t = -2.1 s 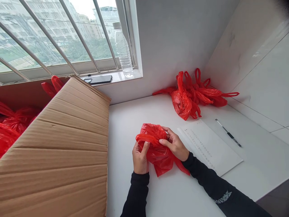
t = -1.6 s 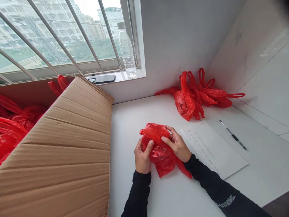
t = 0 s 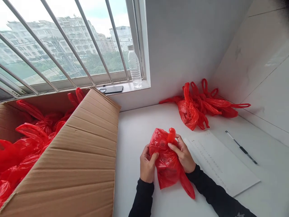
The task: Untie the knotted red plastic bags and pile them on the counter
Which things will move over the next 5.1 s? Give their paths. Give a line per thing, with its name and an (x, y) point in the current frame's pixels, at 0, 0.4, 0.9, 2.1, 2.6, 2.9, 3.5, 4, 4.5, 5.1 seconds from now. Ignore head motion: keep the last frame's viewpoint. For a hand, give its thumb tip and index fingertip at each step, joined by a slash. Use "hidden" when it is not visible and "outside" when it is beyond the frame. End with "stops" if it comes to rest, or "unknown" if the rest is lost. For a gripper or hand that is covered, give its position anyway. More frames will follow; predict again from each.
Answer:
knotted red plastic bag: (166, 156) (165, 156) (166, 162) (166, 164) (169, 154) (168, 156) (170, 150) (168, 152) (166, 153) (163, 152)
left hand: (159, 150)/(157, 145) (155, 148)/(156, 145) (152, 148)/(155, 142) (150, 147)/(157, 143) (164, 152)/(159, 142) (160, 150)/(157, 143) (167, 152)/(164, 142) (161, 151)/(158, 141) (159, 149)/(155, 141) (160, 151)/(155, 143)
right hand: (171, 143)/(171, 136) (170, 142)/(169, 140) (169, 145)/(166, 145) (168, 147)/(167, 149) (177, 138)/(175, 137) (172, 142)/(171, 138) (178, 137)/(178, 135) (175, 139)/(174, 136) (170, 145)/(171, 137) (170, 145)/(170, 135)

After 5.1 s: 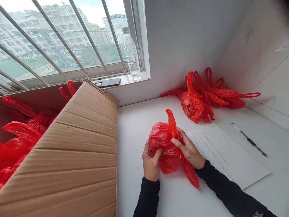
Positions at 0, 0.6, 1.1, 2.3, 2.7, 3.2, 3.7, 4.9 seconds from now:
knotted red plastic bag: (165, 146) (169, 143) (165, 142) (165, 137) (165, 140) (172, 141) (168, 154) (171, 145)
left hand: (161, 146)/(156, 137) (169, 148)/(163, 135) (164, 145)/(156, 136) (171, 149)/(151, 132) (168, 145)/(156, 131) (157, 140)/(156, 133) (161, 143)/(157, 138) (167, 148)/(164, 139)
right hand: (173, 139)/(172, 128) (177, 137)/(178, 125) (173, 138)/(171, 127) (175, 136)/(174, 124) (173, 140)/(173, 129) (185, 132)/(186, 134) (176, 143)/(172, 129) (177, 135)/(175, 131)

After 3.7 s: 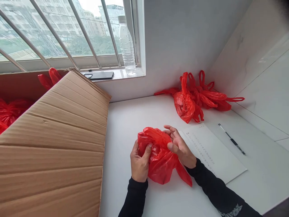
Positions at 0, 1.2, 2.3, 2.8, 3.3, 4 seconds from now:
knotted red plastic bag: (158, 154) (163, 146) (161, 139) (160, 141) (161, 141) (171, 147)
left hand: (152, 144)/(149, 138) (158, 148)/(155, 139) (163, 151)/(155, 136) (158, 146)/(157, 138) (165, 155)/(159, 136) (149, 144)/(163, 141)
right hand: (167, 143)/(165, 129) (168, 136)/(167, 132) (165, 141)/(166, 129) (165, 142)/(165, 128) (167, 138)/(168, 128) (176, 140)/(174, 132)

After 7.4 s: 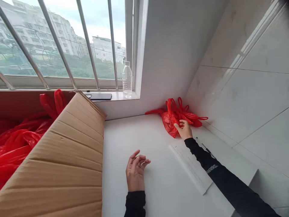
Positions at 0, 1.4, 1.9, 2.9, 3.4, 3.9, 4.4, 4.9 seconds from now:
knotted red plastic bag: (171, 122) (155, 166) (157, 169) (158, 170) (159, 166) (158, 165) (159, 157) (157, 158)
left hand: (139, 156)/(139, 151) (152, 158)/(148, 157) (149, 158)/(147, 154) (150, 157)/(149, 153) (153, 154)/(149, 150) (151, 152)/(146, 149) (157, 157)/(153, 152) (156, 155)/(149, 150)
right hand: (176, 125)/(180, 122) (159, 152)/(157, 151) (158, 154)/(158, 160) (159, 153)/(157, 152) (159, 153)/(156, 151) (159, 154)/(156, 152) (163, 148)/(159, 146) (161, 151)/(158, 148)

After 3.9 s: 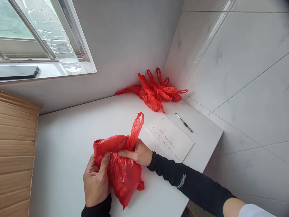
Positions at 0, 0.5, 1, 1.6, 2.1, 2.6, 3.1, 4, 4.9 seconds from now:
knotted red plastic bag: (120, 167) (122, 156) (119, 158) (123, 151) (128, 149) (123, 149) (120, 148) (112, 153) (113, 154)
left hand: (109, 153)/(106, 148) (117, 159)/(114, 151) (112, 159)/(108, 150) (120, 166)/(116, 147) (134, 177)/(117, 143) (124, 164)/(123, 151) (119, 160)/(113, 149) (113, 163)/(105, 151) (101, 161)/(96, 150)
right hand: (117, 156)/(116, 152) (124, 146)/(121, 142) (122, 150)/(120, 146) (127, 141)/(125, 138) (131, 137)/(130, 134) (128, 138)/(125, 138) (128, 141)/(126, 139) (118, 153)/(113, 147) (119, 151)/(116, 145)

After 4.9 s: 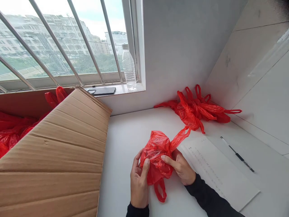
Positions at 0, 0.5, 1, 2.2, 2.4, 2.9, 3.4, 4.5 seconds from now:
knotted red plastic bag: (157, 157) (157, 159) (158, 158) (158, 159) (159, 160) (161, 161) (159, 158) (150, 149)
left hand: (149, 159)/(143, 148) (147, 159)/(142, 150) (151, 161)/(143, 151) (152, 160)/(152, 152) (150, 159)/(151, 154) (149, 159)/(153, 155) (152, 163)/(141, 151) (138, 154)/(137, 147)
right hand: (164, 156)/(160, 149) (163, 155)/(161, 147) (161, 159)/(159, 148) (163, 157)/(161, 150) (163, 159)/(161, 151) (166, 159)/(163, 150) (165, 158)/(163, 152) (191, 173)/(183, 156)

